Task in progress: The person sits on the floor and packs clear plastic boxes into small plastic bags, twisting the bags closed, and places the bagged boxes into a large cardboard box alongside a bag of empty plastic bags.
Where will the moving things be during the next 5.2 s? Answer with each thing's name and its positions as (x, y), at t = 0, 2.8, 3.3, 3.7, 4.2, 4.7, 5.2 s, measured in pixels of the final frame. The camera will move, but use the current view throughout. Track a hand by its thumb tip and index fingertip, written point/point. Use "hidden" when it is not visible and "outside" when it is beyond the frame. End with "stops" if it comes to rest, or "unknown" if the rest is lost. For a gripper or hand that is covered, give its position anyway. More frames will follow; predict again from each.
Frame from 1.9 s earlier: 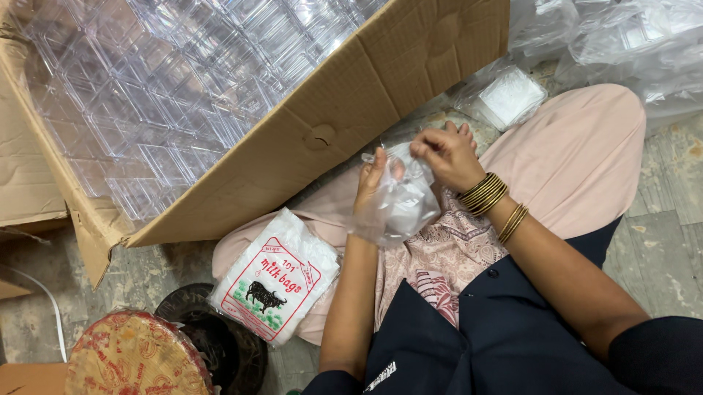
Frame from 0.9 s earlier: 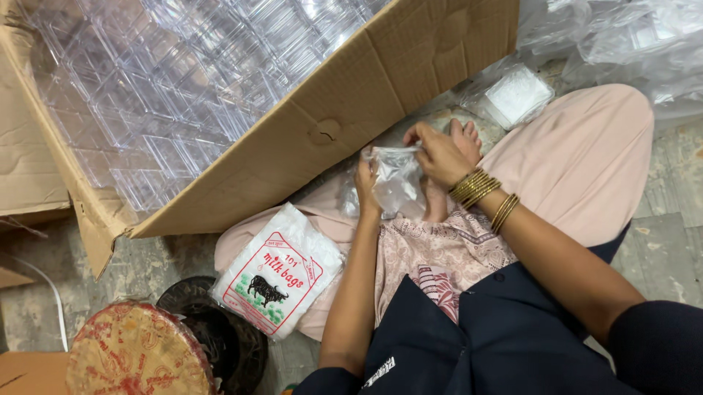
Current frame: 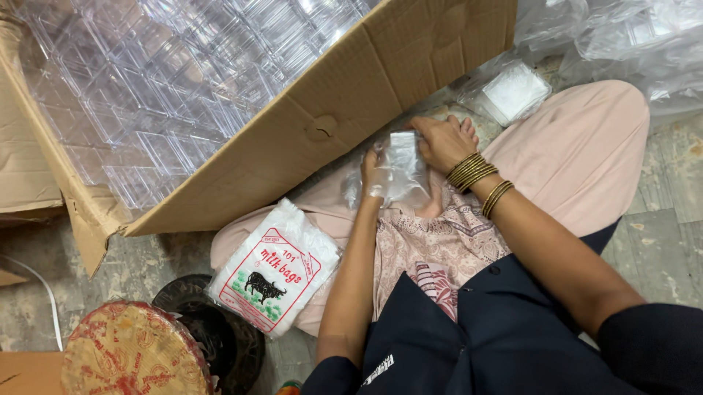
bunch of clear plastic bags: (360, 187) (302, 173) (301, 177) (308, 181) (304, 179) (309, 179) (311, 184)
clear plastic box: hidden hidden hidden hidden (268, 89) (255, 92) (407, 138)
left hand: (389, 139)/(390, 136) (316, 151)/(316, 144) (316, 149)/(317, 135) (313, 158)/(320, 152) (318, 146)/(325, 146) (320, 147)/(321, 144) (320, 152)/(324, 147)

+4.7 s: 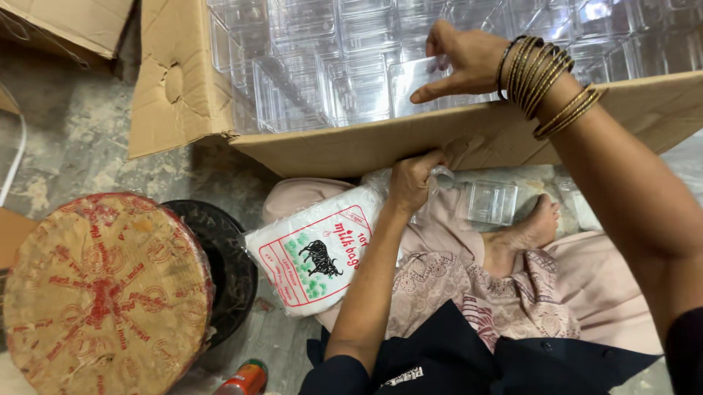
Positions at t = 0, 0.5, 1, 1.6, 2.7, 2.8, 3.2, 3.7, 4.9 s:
clear plastic box: (420, 83) (520, 202) (508, 202) (508, 202) hidden hidden hidden hidden hidden
clear plastic box: hidden hidden hidden (446, 99) (503, 207) (503, 207) (503, 207) hidden hidden
clear plastic box: hidden hidden hidden hidden (356, 93) (360, 86) (548, 182) (528, 210) (528, 210)
right hand: (420, 98)/(437, 53) (522, 204)/(523, 183) (433, 98)/(445, 75) (466, 94)/(459, 67) (331, 122)/(326, 61) (350, 113)/(349, 59) (553, 222)/(574, 141) (497, 188)/(508, 119) (576, 199)/(593, 177)

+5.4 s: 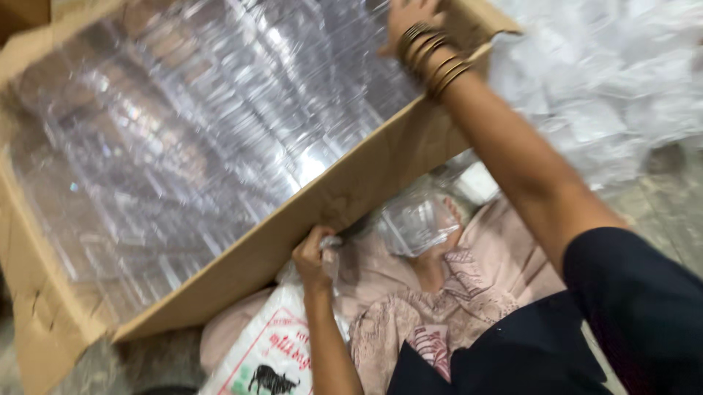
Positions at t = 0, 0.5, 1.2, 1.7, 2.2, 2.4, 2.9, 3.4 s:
bunch of clear plastic bags: (319, 261) (322, 267) (373, 306) (416, 332) (420, 344) (420, 349) (421, 342) (422, 352)
clear plastic box: (387, 27) (395, 75) (441, 214) stops
left hand: (331, 237)/(329, 233) (327, 234)/(326, 235) (372, 269)/(368, 265) (424, 295)/(405, 295) (444, 290)/(429, 292) (440, 291)/(436, 280) (440, 286)/(435, 283) (442, 303)/(426, 293)
right hand: (386, 57)/(402, 1) (404, 99)/(400, 50) (445, 268)/(426, 203) (463, 276)/(457, 266) (465, 282)/(454, 272) (461, 285)/(455, 274) (461, 282)/(455, 271) (465, 280)/(460, 271)

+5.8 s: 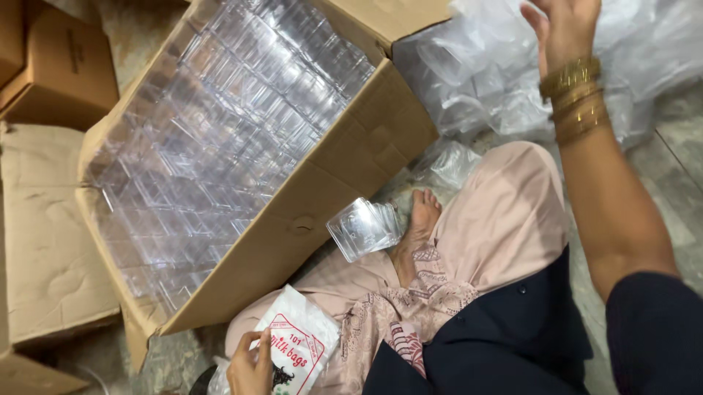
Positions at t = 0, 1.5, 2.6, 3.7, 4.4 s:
bunch of clear plastic bags: (222, 379) (308, 280) (353, 300) (361, 292) (362, 291)
clear plastic box: (360, 228) (360, 235) (342, 236) stops
left hand: (267, 329)/(262, 334) (343, 246)/(353, 244) (327, 290)/(319, 251) (341, 260)/(349, 254) (338, 254)/(341, 261)
right hand: (545, 2)/outside (369, 252)/(364, 211) (349, 279)/(352, 254) (358, 264)/(359, 256) (357, 258)/(365, 260)

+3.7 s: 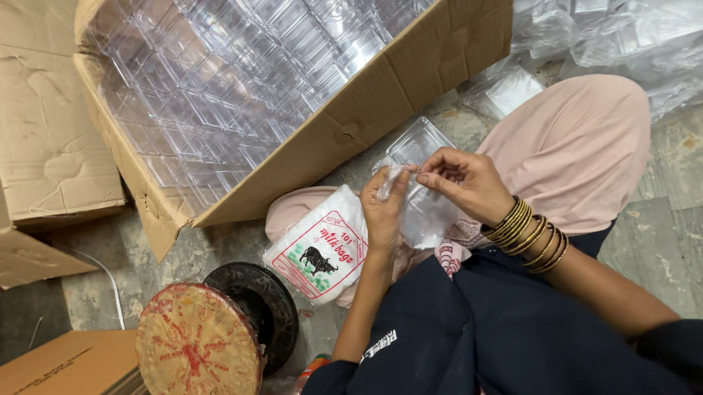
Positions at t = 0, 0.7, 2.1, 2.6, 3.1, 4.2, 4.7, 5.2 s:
bunch of clear plastic bags: (420, 208) (422, 207) (418, 215) (416, 214) (403, 235) (410, 222) (394, 238) (410, 190)
clear plastic box: (421, 148) (421, 148) (421, 148) (421, 148) (421, 148) (416, 175) (420, 183) hidden
clear plastic bag: hidden hidden hidden hidden (441, 225) (412, 185) (397, 186) hidden
left hand: (404, 174)/(409, 170) (401, 168)/(401, 176) (412, 176)/(414, 178) (415, 177)/(417, 185) (427, 208)/(434, 209) (390, 149)/(390, 159) (418, 165)/(426, 162) (381, 157)/(397, 136)
right hand: (422, 181)/(421, 173) (426, 173)/(430, 177) (428, 175)/(430, 173) (434, 178)/(434, 180) (495, 157)/(487, 169) (433, 146)/(419, 138) (449, 159)/(449, 163) outside

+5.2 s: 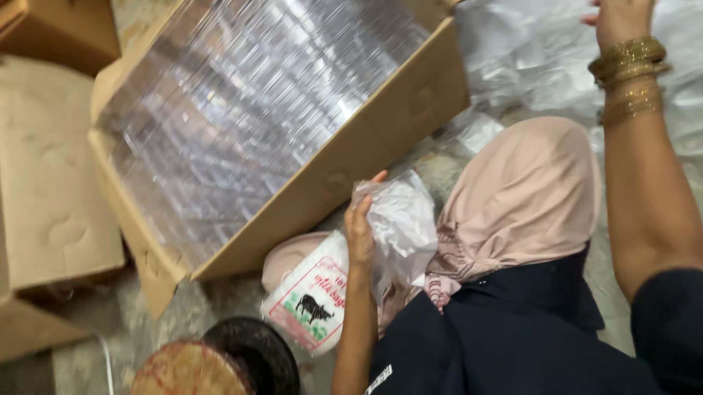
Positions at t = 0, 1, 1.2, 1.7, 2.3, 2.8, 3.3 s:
bunch of clear plastic bags: (398, 228) (402, 244) (403, 243) (405, 244) (408, 246) (399, 267) (364, 228)
clear plastic bag: hidden hidden hidden hidden (424, 222) (430, 220) (412, 201)
left hand: (368, 200)/(381, 180) (387, 195)/(388, 196) (390, 198)/(389, 197) (389, 201)/(392, 196) (400, 215)/(405, 214) (410, 218)/(413, 219) (400, 197)/(383, 168)
right hand: outside (404, 198)/(403, 192) (403, 192)/(406, 188) (411, 197)/(410, 194) (453, 227)/(433, 202) (455, 180)/(450, 180) (439, 201)/(433, 184)

